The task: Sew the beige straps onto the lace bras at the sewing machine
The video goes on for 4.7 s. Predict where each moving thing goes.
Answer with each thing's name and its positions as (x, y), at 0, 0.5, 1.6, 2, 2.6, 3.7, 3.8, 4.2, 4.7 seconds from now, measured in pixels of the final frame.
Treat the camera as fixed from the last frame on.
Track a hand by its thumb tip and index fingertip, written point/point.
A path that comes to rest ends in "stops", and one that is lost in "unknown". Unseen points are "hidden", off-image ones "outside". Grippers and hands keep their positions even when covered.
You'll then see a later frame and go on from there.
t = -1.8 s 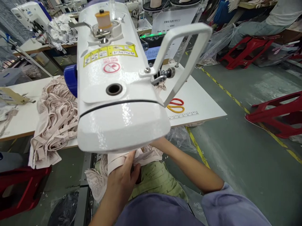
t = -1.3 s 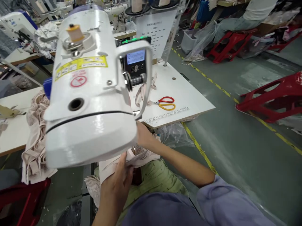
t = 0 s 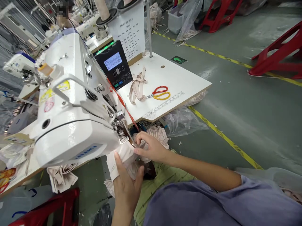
beige lace bra with straps: (128, 157) (139, 168) (140, 178) (139, 179) (138, 180) (178, 171) (175, 154) hidden hidden
beige lace bra with straps: (109, 186) (109, 186) (109, 186) (109, 186) (109, 186) (109, 186) (109, 186) (111, 196) (126, 205)
left hand: (138, 166)/(115, 153) (165, 185)/(143, 166) (145, 187)/(149, 197) (144, 187)/(147, 195) (144, 191)/(147, 199) (144, 174)/(142, 164) (134, 171)/(134, 161) (132, 175)/(129, 169) (137, 195)/(141, 205)
right hand: (134, 150)/(139, 145) (145, 157)/(148, 163) (155, 184)/(158, 187) (153, 185)/(156, 187) (150, 186)/(149, 189) unknown

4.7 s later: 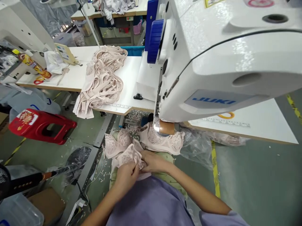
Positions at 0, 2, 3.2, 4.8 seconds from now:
beige lace bra with straps: (128, 158) hidden (224, 131) (223, 124)
right hand: (138, 172)/(136, 158) (199, 151)/(189, 145) (182, 116)/(181, 118) (176, 108)/(178, 112)

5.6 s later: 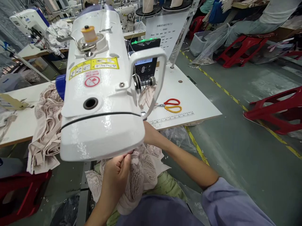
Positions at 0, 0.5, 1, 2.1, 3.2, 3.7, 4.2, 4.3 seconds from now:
beige lace bra with straps: (139, 173) (141, 164) (144, 163) (143, 163) (136, 162) (135, 167) stops
left hand: (128, 156)/(131, 151) (124, 161)/(128, 155) (128, 160)/(130, 153) (137, 162)/(135, 148) (110, 152)/(115, 152) (115, 154)/(113, 168) (116, 154)/(117, 150) (118, 154)/(119, 148)
right hand: (130, 133)/(134, 135) (127, 132)/(127, 131) (128, 131)/(128, 131) (130, 131)/(128, 131) (128, 131)/(127, 130) stops

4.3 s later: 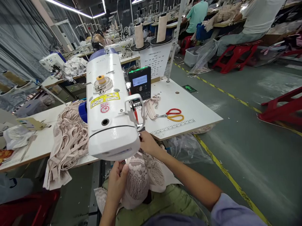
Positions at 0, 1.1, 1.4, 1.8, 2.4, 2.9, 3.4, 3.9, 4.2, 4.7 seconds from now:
beige lace bra with straps: (144, 176) (152, 180) (149, 190) (147, 199) (146, 208) (148, 208) (146, 209) (144, 207) (148, 198) (150, 201)
left hand: (127, 163)/(128, 158) (117, 178)/(114, 174) (134, 179)/(138, 175) (144, 189)/(148, 189) (139, 195)/(143, 198) (138, 197)/(142, 198) (141, 190)/(139, 193) (137, 187)/(139, 190) (137, 187)/(140, 187) (142, 192)/(144, 193)
right hand: (134, 140)/(132, 140) (209, 127)/(213, 133) (154, 179)/(154, 180) (149, 191)/(148, 187) (148, 199)/(147, 200) (147, 206)/(147, 210) (144, 198)/(143, 203) (144, 194)/(138, 196) (147, 178)/(145, 182) (149, 186)/(148, 191)

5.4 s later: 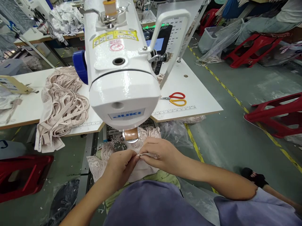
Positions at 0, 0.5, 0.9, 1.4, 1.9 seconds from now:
beige lace bra with straps: (142, 168) (143, 152) (140, 151) (141, 148) (142, 144)
left hand: (137, 155)/(136, 163) (122, 144)/(130, 137) (122, 143)/(130, 135) (127, 142)/(132, 133) (129, 139)/(132, 133)
right hand: (142, 154)/(140, 156) (136, 133)/(140, 139) (138, 136)/(132, 132) (140, 133)/(135, 126) (138, 126)/(130, 122)

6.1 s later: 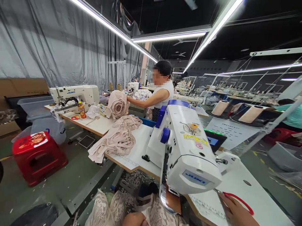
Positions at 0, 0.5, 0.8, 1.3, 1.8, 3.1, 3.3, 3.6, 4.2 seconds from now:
beige lace bra with straps: (158, 215) (160, 216) (164, 225) outside outside outside (164, 223) outside outside
red and yellow handled scissors: (234, 200) (222, 210) (212, 219) outside outside outside (232, 212) (230, 196) (239, 205)
left hand: (145, 222)/outside (148, 218)/outside (150, 206)/(149, 220) (158, 210)/(159, 219) (159, 207)/(156, 218) (148, 205)/(150, 203) (149, 199)/(154, 203) (148, 203)/(151, 207) (188, 221)/outside

